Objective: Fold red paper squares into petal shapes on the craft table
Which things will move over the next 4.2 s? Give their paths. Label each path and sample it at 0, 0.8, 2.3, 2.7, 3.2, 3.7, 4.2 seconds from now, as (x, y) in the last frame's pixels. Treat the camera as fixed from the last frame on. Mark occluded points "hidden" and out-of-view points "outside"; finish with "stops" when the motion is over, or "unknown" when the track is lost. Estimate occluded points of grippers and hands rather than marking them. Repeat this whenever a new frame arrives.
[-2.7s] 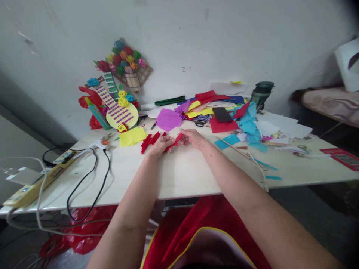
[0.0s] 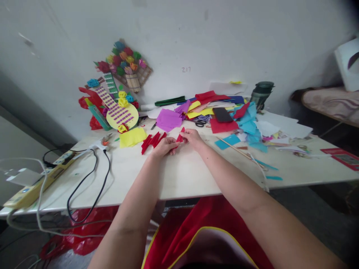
red paper square: (180, 138) (177, 145) (179, 140) (179, 140) (180, 140) (180, 139) (180, 136)

